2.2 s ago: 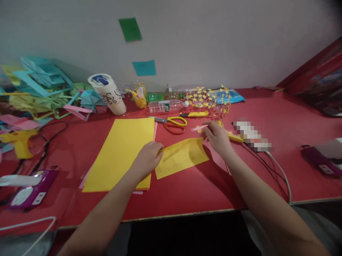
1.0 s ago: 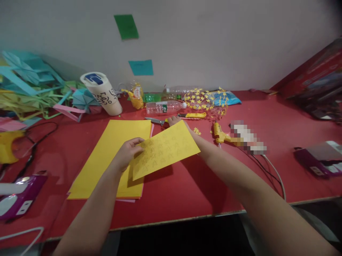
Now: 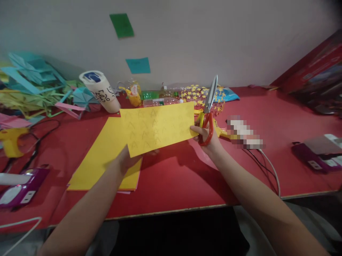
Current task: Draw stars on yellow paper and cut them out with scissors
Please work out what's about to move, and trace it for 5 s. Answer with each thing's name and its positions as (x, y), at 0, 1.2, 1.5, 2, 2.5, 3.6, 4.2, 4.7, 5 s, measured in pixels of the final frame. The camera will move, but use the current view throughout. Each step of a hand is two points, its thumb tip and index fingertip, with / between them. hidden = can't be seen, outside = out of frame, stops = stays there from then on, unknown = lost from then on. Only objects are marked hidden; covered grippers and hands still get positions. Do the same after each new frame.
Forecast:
yellow paper sheet with drawn stars: (159, 128) (116, 137) (118, 139) (119, 140) (119, 141) (126, 139) (130, 139) (131, 140) (135, 139)
scissors with red and yellow handles: (207, 115) (174, 147) (172, 149) (170, 148) (170, 149) (170, 149) (171, 148) (171, 147) (173, 146)
left hand: (151, 139)/(155, 141) (144, 130)/(158, 140) (148, 132)/(162, 141) (146, 133)/(163, 142) (147, 133)/(163, 142) (152, 132)/(163, 150) (155, 133)/(166, 150) (155, 134)/(167, 149) (159, 135)/(170, 152)
right hand: (189, 127)/(197, 125) (169, 155)/(184, 159) (168, 157)/(181, 161) (168, 156)/(180, 162) (168, 157)/(181, 162) (166, 155)/(179, 163) (166, 155)/(178, 163) (167, 154)/(177, 163) (168, 152)/(175, 161)

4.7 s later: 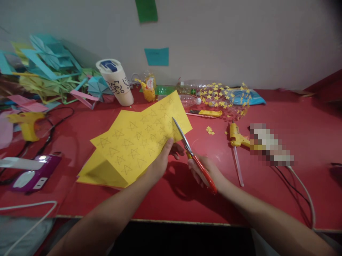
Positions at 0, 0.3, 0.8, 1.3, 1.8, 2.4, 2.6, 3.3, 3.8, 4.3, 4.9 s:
yellow paper sheet with drawn stars: (144, 138) (150, 138) (150, 138) (155, 139) (155, 139) (157, 139) (159, 138) (146, 127) (135, 127) (138, 129) (138, 130)
scissors with red and yellow handles: (193, 155) (195, 154) (195, 153) (197, 150) (197, 150) (200, 146) (201, 142) (208, 139) (193, 155) stops
left hand: (171, 135)/(181, 153) (177, 137)/(186, 156) (178, 137)/(186, 156) (183, 140)/(187, 161) (186, 141)/(188, 162) (186, 143)/(189, 161) (186, 145)/(189, 164) (169, 131)/(171, 149) (159, 126)/(165, 142) (162, 129)/(169, 145) (162, 129)/(169, 146)
right hand: (182, 159)/(191, 169) (185, 157)/(189, 167) (183, 157)/(191, 167) (190, 154)/(193, 165) (189, 153)/(191, 164) (188, 147)/(194, 160) (188, 148)/(196, 155) (195, 145)/(203, 150) (182, 164)/(199, 166) (183, 161)/(197, 168) (181, 161)/(196, 168)

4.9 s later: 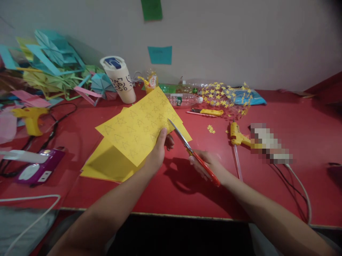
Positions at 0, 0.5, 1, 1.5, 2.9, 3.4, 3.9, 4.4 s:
yellow paper sheet with drawn stars: (142, 127) (145, 128) (148, 129) (151, 130) (156, 133) (157, 133) (161, 135) (162, 134)
scissors with red and yellow handles: (192, 152) (192, 151) (191, 151) (192, 151) (196, 147) (198, 148) (199, 144) (200, 145)
left hand: (165, 126)/(171, 143) (170, 128)/(173, 146) (172, 129)/(176, 148) (176, 131)/(180, 150) (183, 134)/(183, 157) (187, 135)/(184, 158) stops
right hand: (183, 157)/(197, 164) (183, 157)/(194, 165) (185, 155)/(191, 165) (186, 154)/(191, 167) (188, 152)/(193, 161) (189, 151)/(196, 161) (193, 147)/(197, 159) (189, 146)/(195, 157)

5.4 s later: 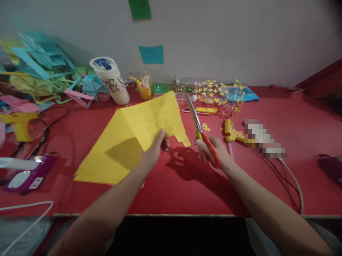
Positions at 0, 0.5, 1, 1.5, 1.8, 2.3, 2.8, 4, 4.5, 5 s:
yellow paper sheet with drawn stars: (152, 119) (135, 116) (135, 115) (139, 116) (138, 116) (139, 116) (143, 118) (149, 121) (153, 123) (153, 123)
scissors with red and yellow handles: (201, 132) (189, 148) stops
left hand: (164, 127)/(168, 147) (149, 121)/(156, 134) (148, 121)/(156, 132) (158, 123)/(163, 139) (158, 123)/(164, 140) (156, 123)/(165, 140) (161, 125)/(169, 143) (166, 128)/(174, 147) (170, 130)/(177, 150) (170, 131)/(180, 151)
right hand: (190, 140)/(197, 146) (180, 158)/(194, 160) (178, 159)/(194, 161) (178, 160)/(195, 162) (178, 157)/(192, 163) (179, 155)/(192, 163) (179, 155)/(191, 162) (177, 154)/(188, 164) (182, 153)/(187, 164) (180, 153)/(186, 165)

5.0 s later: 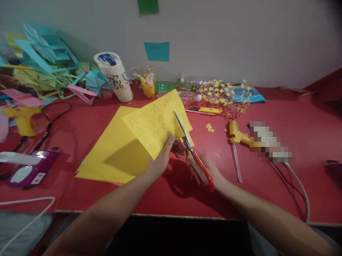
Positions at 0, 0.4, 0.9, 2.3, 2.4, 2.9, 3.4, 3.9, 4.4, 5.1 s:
yellow paper sheet with drawn stars: (158, 122) (161, 125) (161, 126) (169, 130) (169, 130) (180, 134) (184, 133) (184, 137) (190, 131) (147, 107)
scissors with red and yellow handles: (191, 150) (194, 149) (194, 148) (199, 143) (199, 143) (206, 137) (210, 132) (210, 132) (226, 131) (201, 145)
left hand: (175, 131)/(183, 151) (178, 133)/(183, 155) (179, 133)/(183, 155) (187, 139)/(188, 160) (187, 139)/(188, 161) (195, 146)/(192, 163) (186, 144)/(184, 144) (180, 142)/(173, 149) (192, 150)/(189, 148) (155, 118)/(154, 122)
right hand: (185, 154)/(189, 166) (189, 152)/(189, 164) (184, 152)/(192, 163) (191, 145)/(192, 158) (190, 145)/(192, 158) (187, 145)/(198, 154) (195, 144)/(205, 149) (195, 141)/(205, 147) (201, 136)/(208, 149) (193, 154)/(203, 157)

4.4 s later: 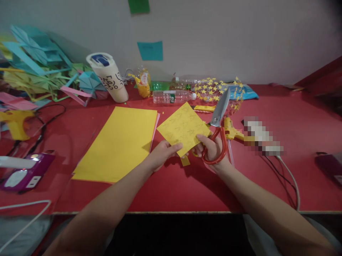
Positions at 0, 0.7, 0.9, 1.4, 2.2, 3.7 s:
yellow paper sheet with drawn stars: (184, 129) (141, 107) (143, 105) (152, 109) (153, 109) (158, 116)
scissors with red and yellow handles: (218, 127) (196, 142) (193, 145) (193, 144) stops
left hand: (186, 147)/(184, 146) (149, 118)/(149, 122) (150, 117)/(150, 119) (157, 121)/(158, 127) (158, 122)/(159, 126) (160, 125)/(160, 130)
right hand: (195, 134)/(202, 146) (188, 151)/(198, 154) (185, 154)/(199, 157) (184, 153)/(197, 157) (183, 151)/(196, 156) (181, 149)/(194, 156)

